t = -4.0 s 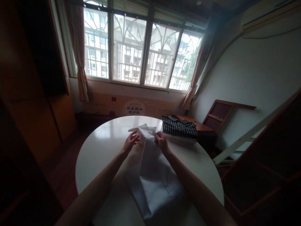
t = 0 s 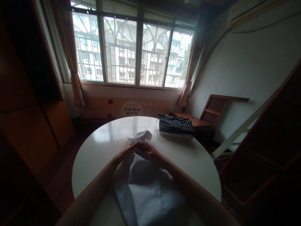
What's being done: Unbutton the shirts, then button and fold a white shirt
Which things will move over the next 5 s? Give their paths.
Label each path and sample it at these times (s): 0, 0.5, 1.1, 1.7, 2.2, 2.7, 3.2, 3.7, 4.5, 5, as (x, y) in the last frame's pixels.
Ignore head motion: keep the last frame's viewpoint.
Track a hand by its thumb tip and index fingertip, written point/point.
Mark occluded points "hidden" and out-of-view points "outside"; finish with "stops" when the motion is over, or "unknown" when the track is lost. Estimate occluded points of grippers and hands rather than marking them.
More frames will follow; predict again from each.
white button-up shirt: (148, 182) (151, 178) (151, 179) (149, 179) (149, 175) (151, 168) (140, 178) stops
left hand: (138, 143)/(140, 141) (131, 138)/(134, 140) (134, 138)/(137, 139) (137, 141)/(136, 142) (134, 142)/(139, 145) (120, 152)/(125, 147) unknown
right hand: (140, 151)/(136, 147) (153, 146)/(150, 142) (151, 147)/(147, 144) (145, 153)/(139, 143) (151, 139)/(150, 136) (186, 126)/(185, 126) (180, 153)/(180, 156) (146, 156)/(147, 155) (148, 146)/(148, 148) (150, 147)/(150, 147)

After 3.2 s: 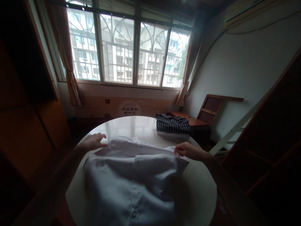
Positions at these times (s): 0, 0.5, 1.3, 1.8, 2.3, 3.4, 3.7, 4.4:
right hand: (176, 152)/(176, 156) (142, 156)/(142, 155) (143, 145)/(144, 147) (146, 147)/(146, 147) (143, 146)/(145, 151) (142, 150)/(142, 154) (142, 148)/(143, 153) (142, 149)/(143, 151)

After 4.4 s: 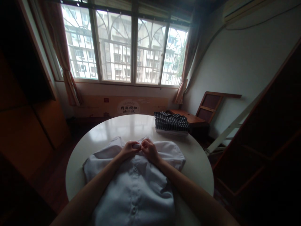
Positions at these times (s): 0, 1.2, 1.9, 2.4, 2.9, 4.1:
left hand: (142, 150)/(141, 149) (140, 142)/(140, 142) (140, 147)/(140, 148) (142, 150)/(142, 152) (142, 149)/(142, 148) (140, 149)/(141, 149)
right hand: (141, 146)/(142, 148) (156, 132)/(156, 135) (144, 140)/(145, 149) (142, 147)/(143, 151) (144, 146)/(143, 149) (141, 149)/(141, 151)

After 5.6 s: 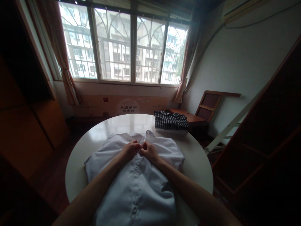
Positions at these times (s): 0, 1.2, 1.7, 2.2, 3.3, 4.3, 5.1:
white button-up shirt: (136, 178) (136, 178) (136, 178) (136, 178) (136, 178) (136, 177) (135, 170)
left hand: (140, 148)/(141, 151) (139, 148)/(141, 149) (138, 149)/(142, 149) (139, 147)/(140, 150) (139, 149)/(139, 151) (139, 147)/(139, 149) (131, 138)/(131, 138)
right hand: (141, 150)/(142, 150) (141, 150)/(141, 150) (141, 149)/(141, 150) (141, 147)/(142, 148) (142, 147)/(143, 147) (142, 147)/(144, 147) (147, 139)/(149, 140)

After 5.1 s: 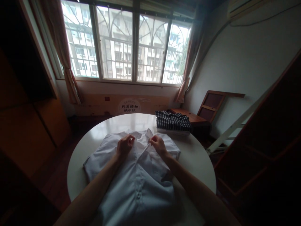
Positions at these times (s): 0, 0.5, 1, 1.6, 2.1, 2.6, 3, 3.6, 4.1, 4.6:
white button-up shirt: (137, 172) (142, 164) (142, 165) (139, 162) (140, 158) stops
left hand: (133, 139)/(133, 139) (141, 148)/(144, 145) (144, 156)/(145, 151) (144, 150)/(142, 151) (143, 147)/(141, 146) (145, 149)/(142, 150) (145, 148)/(142, 149) (145, 148)/(142, 148) (143, 148)/(142, 150) (145, 150)/(145, 148)
right hand: (150, 140)/(151, 141) (157, 134)/(158, 135) (158, 135)/(158, 135) (140, 155)/(143, 149) (146, 147)/(145, 150) (145, 149)/(144, 148) (145, 148)/(144, 148) stops

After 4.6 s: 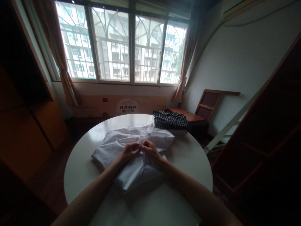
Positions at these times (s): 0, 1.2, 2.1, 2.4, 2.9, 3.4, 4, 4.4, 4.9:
white button-up shirt: (136, 157) (135, 158) (135, 158) (135, 158) (136, 158) (136, 157) (135, 153) (133, 147) (128, 138)
left hand: (141, 150)/(142, 148) (141, 149)/(141, 148) (141, 148)/(141, 148) (142, 148)/(141, 149) (142, 149)/(141, 150) (141, 146)/(139, 148) (145, 152)/(144, 149) (138, 140)/(137, 143) unknown
right hand: (141, 146)/(143, 147) (141, 145)/(143, 148) (142, 144)/(145, 146) (144, 145)/(145, 146) (144, 145)/(144, 145) (146, 144)/(147, 143) (151, 135)/(152, 137) (165, 130)/(165, 129) (142, 141)/(142, 144)

